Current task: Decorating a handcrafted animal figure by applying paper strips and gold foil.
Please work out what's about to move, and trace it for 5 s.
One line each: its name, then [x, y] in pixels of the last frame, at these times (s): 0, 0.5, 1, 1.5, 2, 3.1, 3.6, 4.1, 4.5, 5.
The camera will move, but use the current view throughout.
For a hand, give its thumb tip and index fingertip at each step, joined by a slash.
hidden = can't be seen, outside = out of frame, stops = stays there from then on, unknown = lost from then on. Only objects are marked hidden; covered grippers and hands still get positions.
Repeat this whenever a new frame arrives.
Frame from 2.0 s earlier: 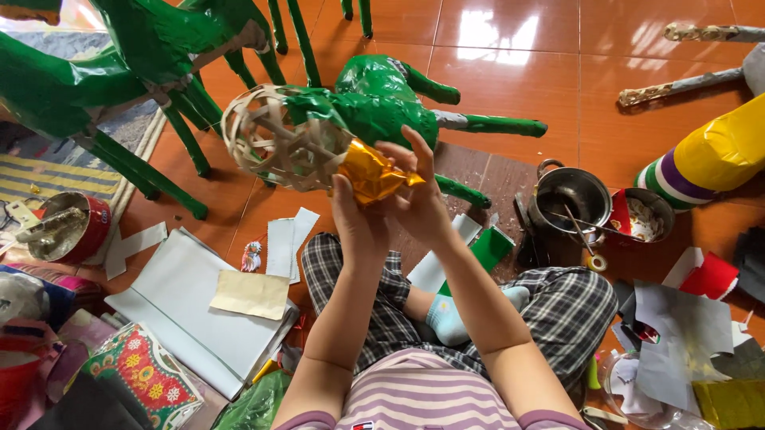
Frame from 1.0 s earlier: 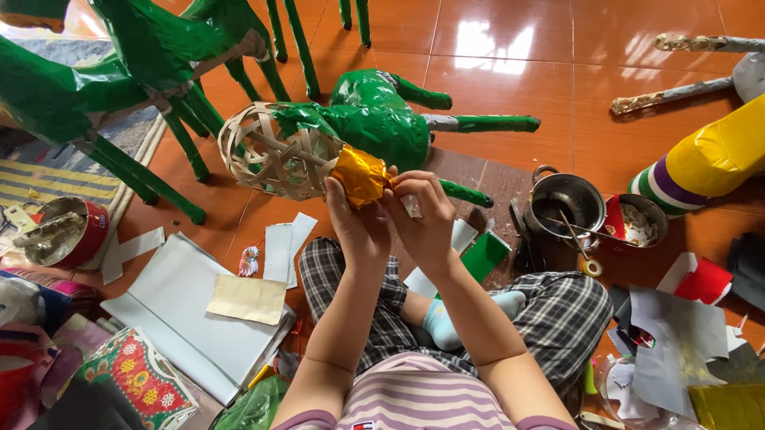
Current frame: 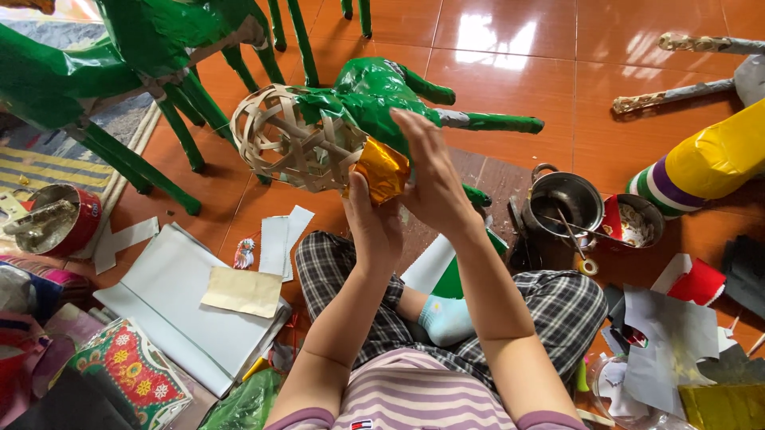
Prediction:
green paper horse figure with woven bamboo head: [359, 122] [391, 52] [452, 48] [469, 53] [467, 52] [449, 62] [452, 57] [450, 46] [446, 25] [419, 40]
gold foil piece: [382, 170] [356, 42] [448, 78] [465, 88] [467, 88] [472, 86] [475, 83] [473, 84] [477, 78] [483, 68]
left hand: [356, 173]/[359, 156] [328, 14]/[358, 20] [451, 40]/[455, 40] [471, 51]/[473, 48] [473, 53]/[475, 49] [473, 55]/[483, 45] [475, 56]/[472, 33] [470, 53]/[461, 23] [474, 46]/[472, 32] [476, 42]/[491, 19]
right hand: [413, 181]/[398, 111] [411, 124]/[408, 123] [448, 135]/[444, 135] [464, 143]/[452, 121] [464, 142]/[454, 119] [480, 114]/[482, 131] [462, 112]/[470, 139] [448, 120]/[446, 109] [461, 114]/[457, 113] [461, 120]/[470, 98]

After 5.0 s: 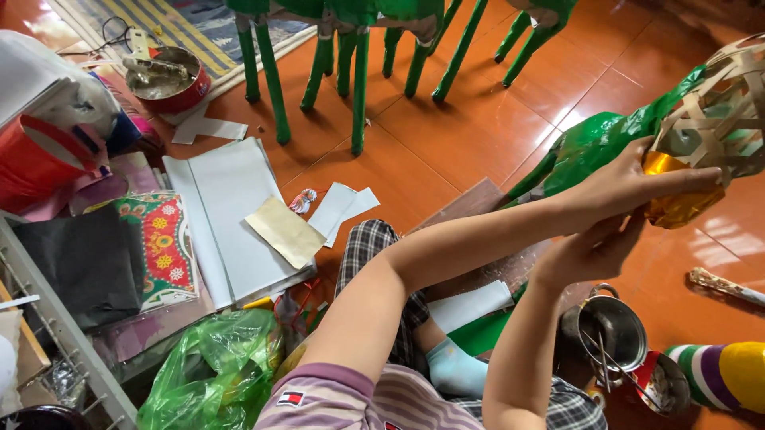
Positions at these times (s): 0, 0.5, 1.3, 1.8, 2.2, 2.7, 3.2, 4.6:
green paper horse figure with woven bamboo head: [633, 137] [643, 150] [661, 169] [661, 171] [662, 176] [656, 168] [647, 170] [587, 194]
gold foil piece: [679, 193] [674, 196] [667, 197] [664, 201] [667, 201] [658, 193] stops
left hand: [710, 174]/[721, 160] [722, 182]/[705, 182] [649, 130]/[677, 122] [610, 211]/[613, 213] [617, 205]/[589, 213] [616, 197]/[584, 205] [623, 206]/[596, 203] [519, 203]/[530, 214]
right hand: [618, 221]/[638, 208] [578, 236]/[608, 210] [653, 238]/[728, 234] [651, 223]/[756, 200] [649, 233]/[752, 195] [647, 212]/[750, 201] [657, 238]/outside unknown

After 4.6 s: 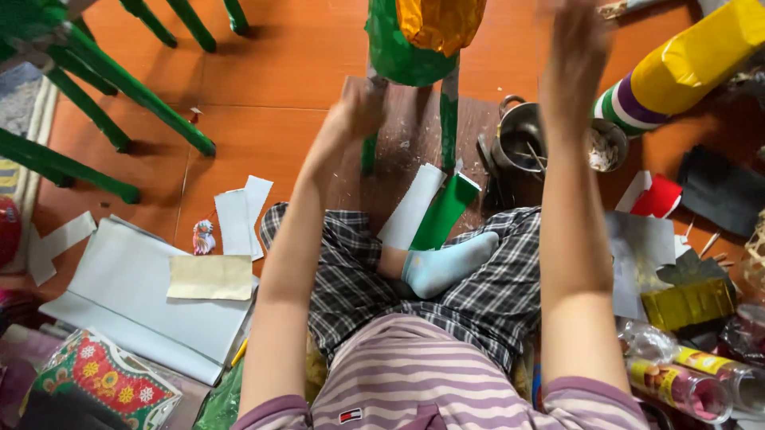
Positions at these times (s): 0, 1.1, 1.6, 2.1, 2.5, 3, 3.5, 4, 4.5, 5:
white-backed paper strip: [412, 207] [402, 188] [400, 187] [401, 186] [397, 183] [400, 186] [406, 192] [402, 187] stops
pair of wooden glue sticks: [537, 158] [537, 158] [539, 144] [505, 166] [494, 164] [402, 177] [403, 207] [403, 228] [421, 225] [408, 157]
left hand: [353, 102]/[379, 98] [395, 206]/[395, 200] [398, 196]/[386, 193] [399, 204]/[384, 199] [400, 207]/[392, 202] [398, 202]/[391, 205] [404, 220]/[400, 219] [393, 203]/[395, 205] [394, 193]/[395, 200] [402, 207]/[396, 201]

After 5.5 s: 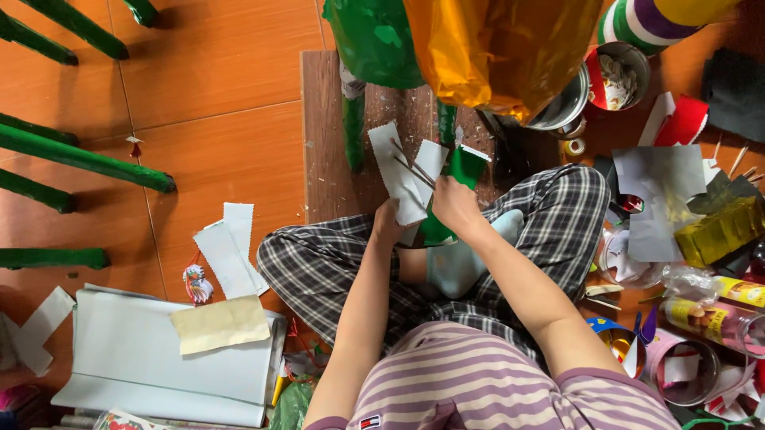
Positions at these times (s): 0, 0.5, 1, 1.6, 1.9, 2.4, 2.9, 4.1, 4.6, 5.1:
white-backed paper strip: [397, 173] [401, 176] [426, 191] [392, 174] [382, 73] outside outside outside outside outside
pair of wooden glue sticks: [414, 167] [467, 186] [557, 110] [561, 144] [561, 144] [561, 144] [561, 144] [561, 144] [561, 144] hidden
left hand: [395, 191]/[391, 192] [428, 218]/[411, 199] [426, 192]/[415, 160] [410, 202]/[392, 164] [345, 94]/[341, 19] outside/[346, 74] outside outside unknown
right hand: [438, 191]/[442, 192] [484, 214]/[485, 200] [546, 140]/[556, 123] [528, 99]/[439, 103] outside outside outside unknown

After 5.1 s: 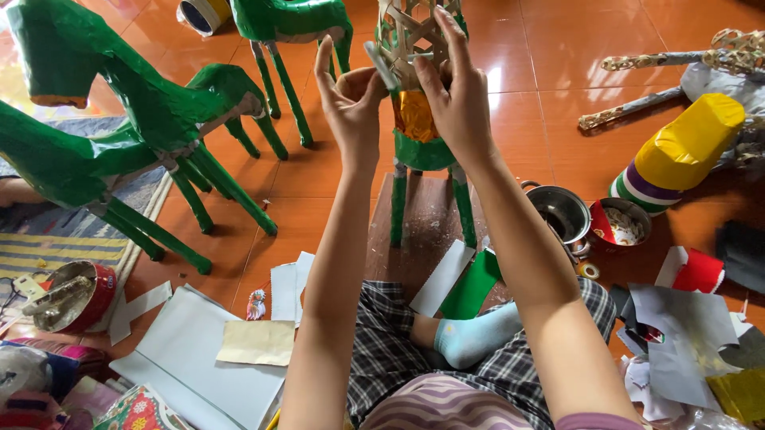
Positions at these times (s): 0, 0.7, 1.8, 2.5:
white-backed paper strip: [385, 64] [411, 58] [405, 70] [407, 68]
left hand: [383, 73]/[331, 41] [400, 80]/[404, 59] [412, 136]/[423, 155] [429, 146]/[426, 153]
right hand: [419, 59]/[440, 14] [418, 60]/[431, 23] [412, 64]/[429, 79] [413, 62]/[430, 77]

